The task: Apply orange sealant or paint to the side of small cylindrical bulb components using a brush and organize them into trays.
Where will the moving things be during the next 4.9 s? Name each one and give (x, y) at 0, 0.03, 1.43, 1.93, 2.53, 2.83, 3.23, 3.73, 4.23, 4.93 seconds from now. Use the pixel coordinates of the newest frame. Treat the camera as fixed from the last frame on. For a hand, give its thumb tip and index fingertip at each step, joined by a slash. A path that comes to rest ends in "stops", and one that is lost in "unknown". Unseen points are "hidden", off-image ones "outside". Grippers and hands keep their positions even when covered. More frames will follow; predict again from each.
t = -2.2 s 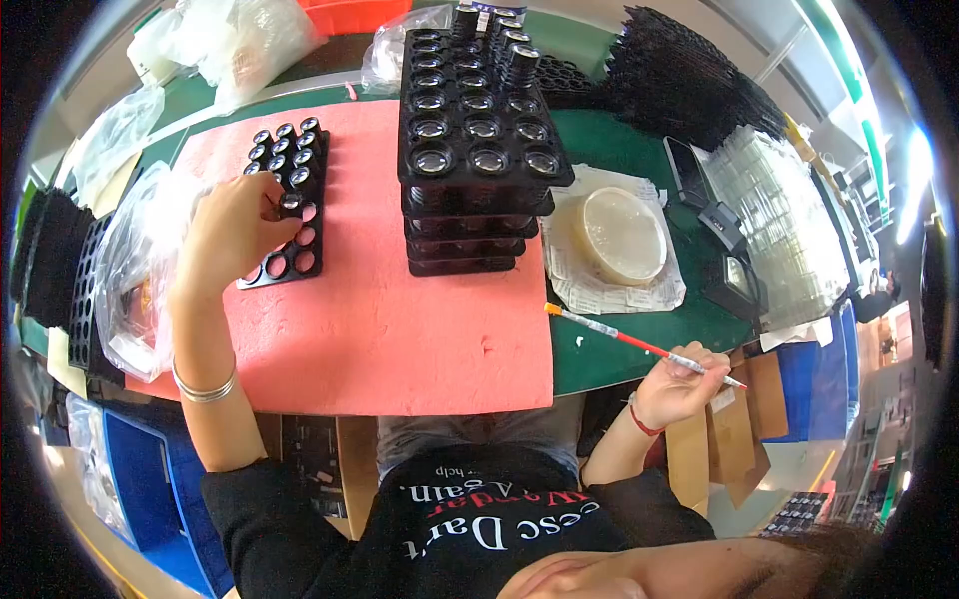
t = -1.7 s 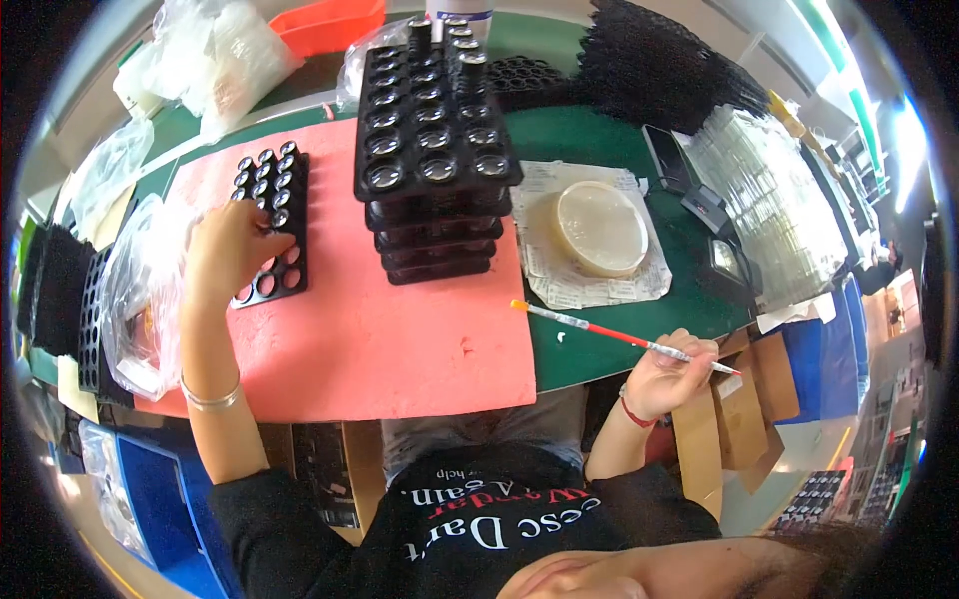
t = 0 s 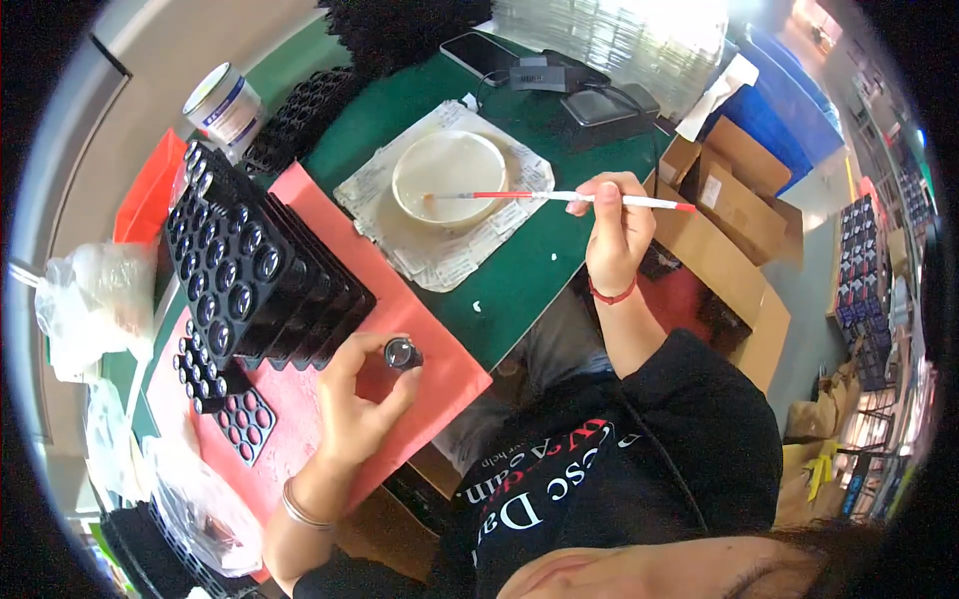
red and white paintbrush: (557, 196) (555, 197) (530, 277) (537, 260) (533, 272) (534, 263) (542, 255) (546, 257) (546, 258) (538, 263)
black cylindrical bulb component: (402, 353) (401, 354) (404, 325) (403, 327) (404, 319) (404, 316) (427, 367) (197, 396) (226, 398) (220, 399)
left hand: (410, 372)/(398, 346) (410, 373)/(398, 347) (403, 348)/(397, 335) (396, 353)/(395, 324) (399, 345)/(392, 332) (395, 347)/(394, 318) (402, 407)/(390, 369) (203, 410)/(184, 400) (238, 413)/(228, 419) (228, 415)/(219, 422)
right hand: (614, 186)/(591, 192) (614, 188)/(591, 194) (635, 240)/(607, 249) (639, 239)/(608, 245) (636, 239)/(608, 251) (638, 233)/(608, 244) (646, 232)/(617, 247) (644, 232)/(616, 246) (643, 229)/(616, 245) (636, 236)/(610, 251)

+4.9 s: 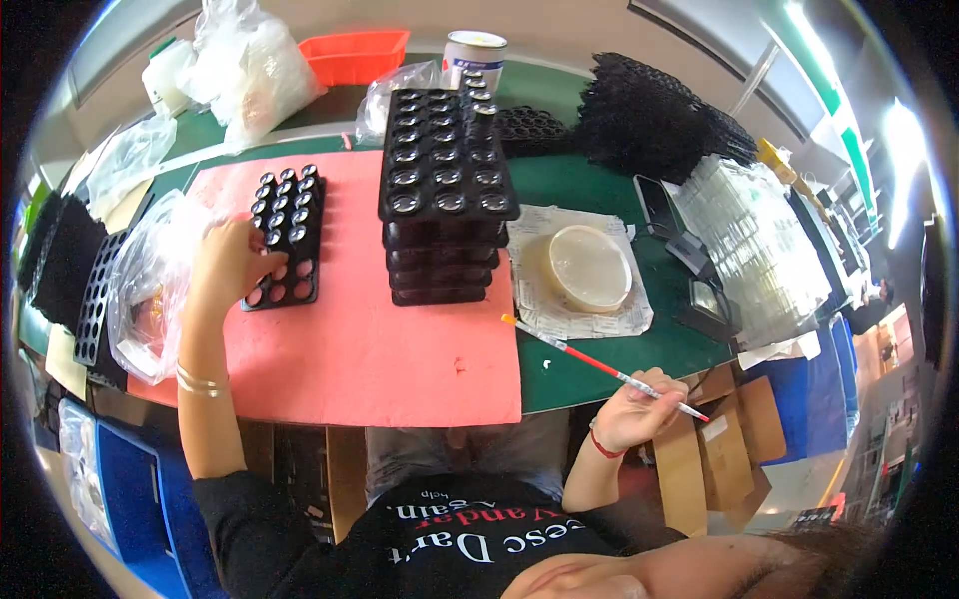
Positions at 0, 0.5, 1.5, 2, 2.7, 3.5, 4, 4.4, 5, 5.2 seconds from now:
red and white paintbrush: (605, 367) (605, 361) (666, 340) (661, 335) (656, 345) (607, 377) (609, 380) (604, 381) (619, 351) (626, 350)
black cylindrical bulb component: (482, 120) (478, 201) (469, 360) (481, 342) (479, 328) (483, 327) (484, 331) (486, 332) (472, 348) (395, 348)
left hand: (270, 257)/(254, 253) (481, 149)/(425, 120) (457, 368)/(475, 340) (473, 357)/(476, 327) (476, 344)/(464, 336) (480, 346)/(466, 335) (480, 347)/(470, 339) (479, 350)/(471, 340) (459, 365)/(463, 343) (378, 358)/(384, 332)
right hand: (682, 393)/(657, 393) (673, 382)/(650, 383) (710, 360)/(695, 356) (705, 359)/(691, 353) (725, 396)/(704, 384) (689, 409)/(666, 402) (689, 408)/(675, 402) (681, 406)/(670, 401) (685, 390)/(671, 385) (690, 389)/(675, 386)

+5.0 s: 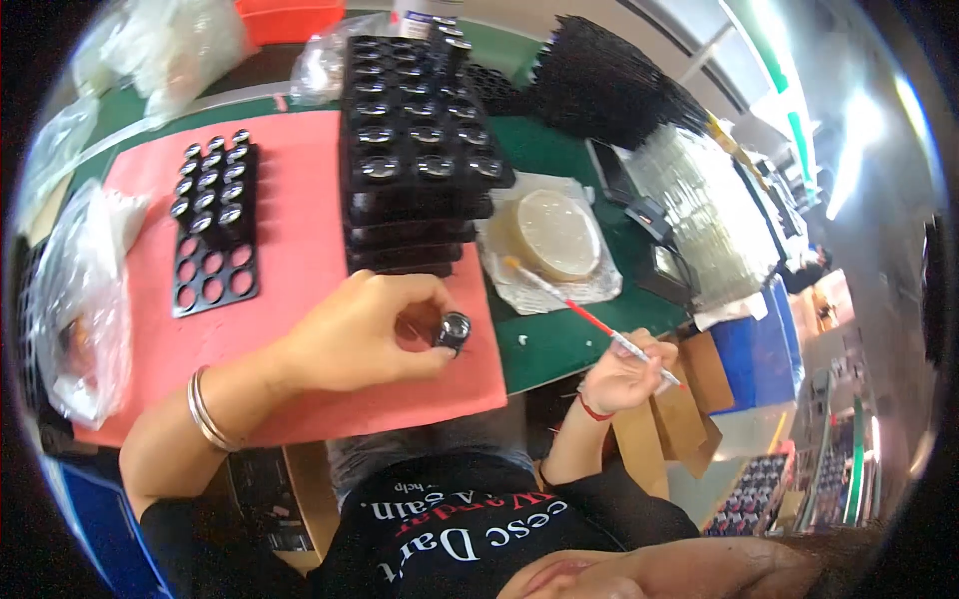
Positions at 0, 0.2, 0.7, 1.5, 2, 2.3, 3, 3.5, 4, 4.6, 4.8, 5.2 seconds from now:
red and white paintbrush: (593, 320) (600, 319) (600, 318) (596, 316) (591, 320) (600, 311) (649, 305) (645, 294) (632, 323) (602, 345) (601, 344) (603, 326)
black cylindrical bulb component: (453, 331) (367, 340) (174, 222) (181, 227) stops
black cylindrical bulb component: (454, 55) (454, 55) (454, 55) (454, 55) (454, 55) (454, 56) (481, 353) (467, 320) (472, 304) (476, 307) stops
left hand: (445, 353)/(443, 326) (351, 357)/(353, 323) (164, 241)/(154, 225) (178, 251)/(161, 246) (275, 106)/(259, 92) (460, 68)/(403, 45) (454, 364)/(485, 333) (465, 341)/(464, 312) (474, 325)/(459, 320) (477, 330)/(464, 320) (477, 329)/(471, 315) (474, 329)/(480, 306)
right hand: (664, 358)/(648, 353) (668, 357)/(652, 354) (666, 352)/(648, 354) (663, 352)/(646, 355) (650, 348)/(640, 342) (651, 345)/(637, 333) (686, 326)/(672, 318) (679, 307)/(664, 302) (715, 361)/(695, 353) (685, 367)/(669, 360) (683, 363)/(667, 359) (677, 352)/(661, 347)

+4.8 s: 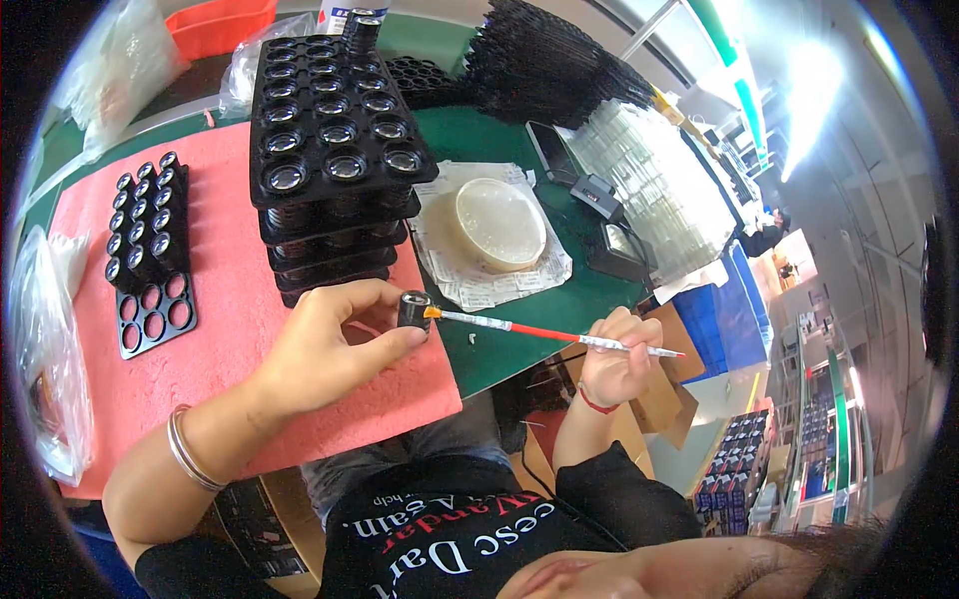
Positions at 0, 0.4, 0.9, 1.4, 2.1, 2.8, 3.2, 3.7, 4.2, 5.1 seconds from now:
red and white paintbrush: (554, 334) (556, 315) (555, 285) (551, 285) (550, 288) (566, 278) (592, 283) (582, 278) (594, 299) (549, 332)
black cylindrical bulb component: (414, 313) (417, 318) (259, 370) (162, 271) stops
black cylindrical bulb component: (363, 33) (363, 33) (363, 33) (363, 33) (363, 33) (448, 173) (404, 364) (406, 343) (401, 311) (408, 310)
left hand: (417, 337)/(411, 322) (413, 338)/(419, 312) (251, 381)/(249, 353) (167, 298)/(147, 290) (266, 76)/(241, 60) (465, 185)/(472, 139) (401, 383)/(397, 349) (404, 368)/(391, 334) (404, 340)/(398, 312) (408, 336)/(405, 308)
right hand: (646, 345)/(628, 342) (637, 333)/(620, 329) (626, 316)/(608, 307) (623, 317)/(606, 307) (610, 316)/(597, 307) (614, 304)/(596, 297) (641, 304)/(621, 298) (634, 293)/(615, 291) (673, 348)/(649, 333) (646, 351)/(621, 347)

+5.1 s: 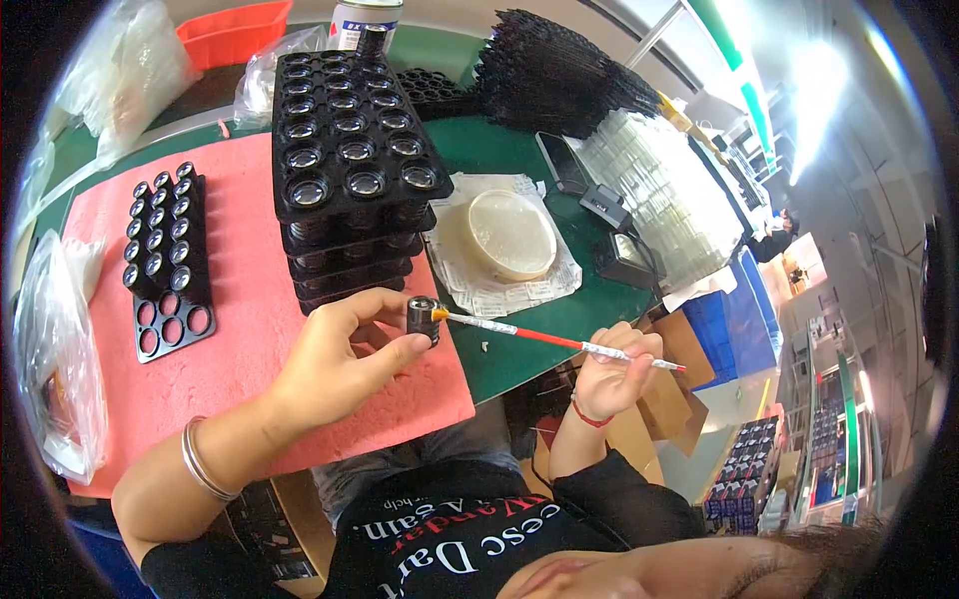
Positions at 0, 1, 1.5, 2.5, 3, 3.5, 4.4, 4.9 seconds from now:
red and white paintbrush: (559, 340) (566, 291) (565, 290) (567, 300) (579, 291) (583, 299) (616, 302) (559, 347)
black cylindrical bulb component: (423, 319) (204, 312) (155, 294) hidden hidden (154, 293) stops
black cylindrical bulb component: (372, 42) (372, 42) (372, 42) (355, 40) (514, 356) (410, 347) (409, 332) (416, 324)
left hand: (423, 344)/(420, 316) (207, 338)/(194, 293) (167, 317)/(148, 309) (369, 59)/(343, 36) (480, 346)/(512, 306) (414, 368)/(404, 341) (411, 356)/(398, 332) (419, 350)/(407, 329)
right hand: (653, 358)/(629, 353) (636, 330)/(613, 323) (636, 332)/(612, 324) (603, 332)/(590, 318) (622, 320)/(605, 311) (635, 320)/(612, 316) (663, 320)/(643, 318) (667, 359)/(640, 358)

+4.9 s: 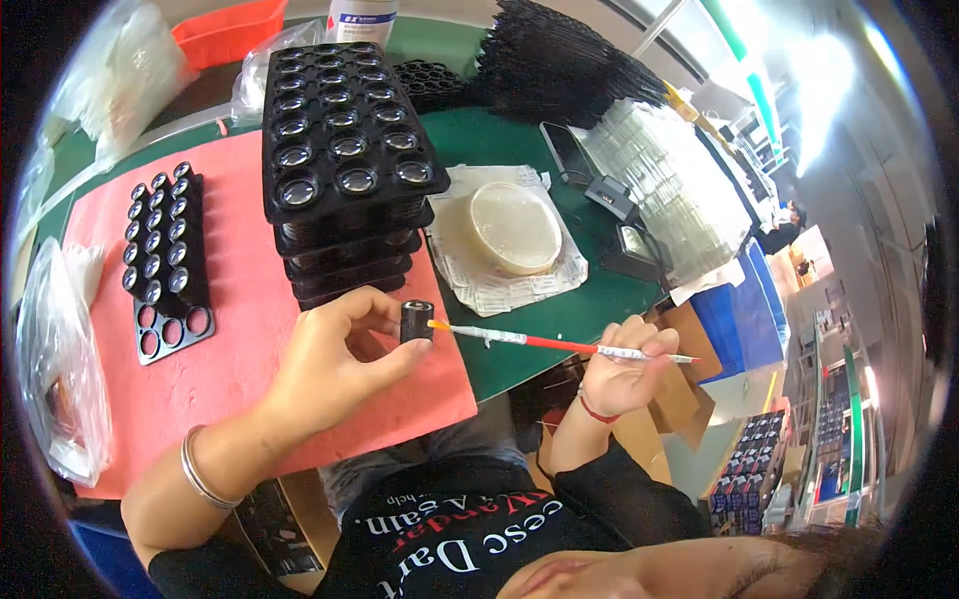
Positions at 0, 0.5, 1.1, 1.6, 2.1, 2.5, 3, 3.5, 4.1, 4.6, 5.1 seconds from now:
red and white paintbrush: (563, 344) (559, 340) (569, 306) (567, 293) (568, 289) (569, 293) (569, 292) (589, 293) (596, 304) (590, 304) (587, 298)
black cylindrical bulb component: (417, 322) (418, 320) (420, 332) (183, 326) (135, 306) (134, 307) hidden hidden hidden hidden hidden
black perforated plastic tray: (345, 123) (345, 123) (345, 123) (345, 123) (345, 123) (345, 123) (345, 123) (306, 125) (419, 52) (408, 79) (408, 79)
left hand: (419, 348)/(408, 327) (419, 346)/(418, 323) (421, 363)/(417, 328) (179, 359)/(167, 325) (139, 329)/(124, 306) (141, 328)/(122, 311) (226, 171)/(184, 98) (396, 101)/(303, 26) (430, 69)/(432, 24) (441, 40)/(439, 20) (253, 243)/(225, 197)
right hand: (673, 358)/(646, 355) (664, 357)/(639, 351) (656, 331)/(633, 328) (647, 317)/(624, 316) (649, 317)/(626, 318) (647, 320)/(624, 319) (630, 320)/(612, 313) (638, 323)/(621, 314) (634, 339)/(614, 328) stops

